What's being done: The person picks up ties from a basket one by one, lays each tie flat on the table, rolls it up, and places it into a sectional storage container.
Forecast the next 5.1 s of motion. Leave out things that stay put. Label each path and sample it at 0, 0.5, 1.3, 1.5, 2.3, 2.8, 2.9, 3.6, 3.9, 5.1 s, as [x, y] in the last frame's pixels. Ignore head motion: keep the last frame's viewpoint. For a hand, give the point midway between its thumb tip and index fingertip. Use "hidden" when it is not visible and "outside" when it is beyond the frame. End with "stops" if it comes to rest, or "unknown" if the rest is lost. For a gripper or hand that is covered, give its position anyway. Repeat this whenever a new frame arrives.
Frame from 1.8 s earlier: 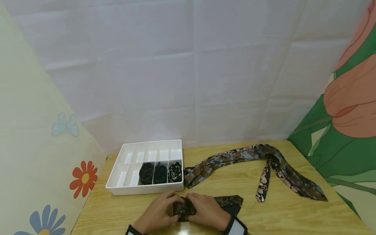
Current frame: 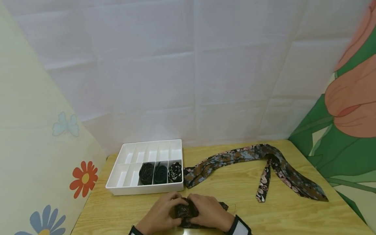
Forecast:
left hand: [193, 212] [194, 213] [194, 213] [194, 214] [197, 213] [198, 212] [198, 212] [195, 206] [194, 208] [198, 198]
right hand: [193, 213] [193, 214] [194, 215] [194, 215] [199, 216] [201, 215] [201, 215] [200, 210] [199, 210] [199, 204]

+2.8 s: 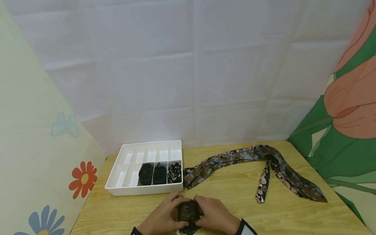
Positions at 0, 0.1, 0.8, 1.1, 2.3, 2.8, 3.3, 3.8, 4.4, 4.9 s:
dark tie with small gold pattern: [189, 213] [189, 213] [188, 208] [188, 209] [189, 206] [184, 199] [183, 197] [179, 192] [163, 165] [155, 152]
left hand: [198, 212] [197, 212] [195, 206] [193, 209] [197, 199] [194, 195] [194, 195] [188, 191] [174, 166] [162, 153]
right hand: [200, 215] [200, 215] [199, 210] [199, 210] [199, 205] [196, 199] [197, 194] [195, 180] [189, 173] [188, 174]

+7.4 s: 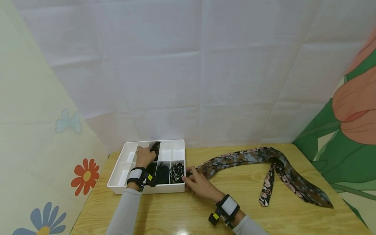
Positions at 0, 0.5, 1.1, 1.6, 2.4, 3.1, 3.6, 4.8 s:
brown tie with blue flowers: [248, 157] [248, 157] [248, 160] [248, 170] [223, 186] [213, 190] [213, 202] [214, 205]
left hand: [159, 154] [163, 150] [198, 185] [203, 192] [158, 180] [140, 184] [133, 187] [131, 201]
right hand: [191, 174] [212, 172] [218, 179] [217, 182] [245, 188] [275, 190] [291, 203] [293, 194]

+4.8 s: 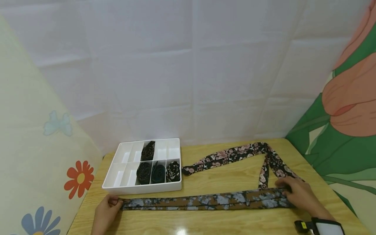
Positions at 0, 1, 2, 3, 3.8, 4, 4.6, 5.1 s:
brown tie with blue flowers: [210, 202] [230, 199] [225, 201] [225, 201] [227, 200] stops
left hand: [127, 201] [139, 199] [148, 203] [154, 204] [164, 205] [165, 203] [168, 206] [167, 208]
right hand: [286, 188] [196, 208] [185, 210] [184, 211] [184, 210] [184, 210] [169, 206] [172, 208]

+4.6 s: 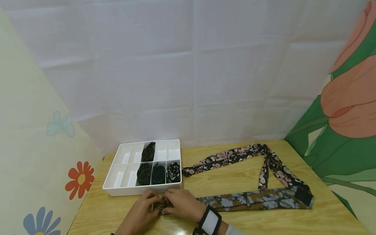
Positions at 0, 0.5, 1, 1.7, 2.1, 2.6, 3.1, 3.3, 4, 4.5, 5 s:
left hand: [169, 207] [167, 209] [175, 208] [176, 209] [176, 210] [177, 210] [179, 210] [179, 209] [181, 209] stops
right hand: [170, 207] [172, 209] [177, 208] [180, 209] [178, 208] [177, 209] [177, 209] [179, 208] stops

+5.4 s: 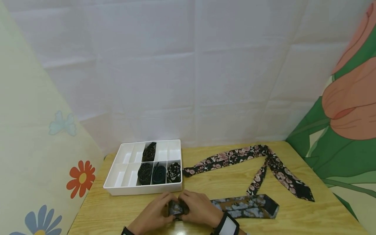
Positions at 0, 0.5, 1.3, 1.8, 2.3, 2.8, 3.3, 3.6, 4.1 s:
brown tie with blue flowers: [224, 206] [224, 206] [224, 206] [222, 205] [183, 208] stops

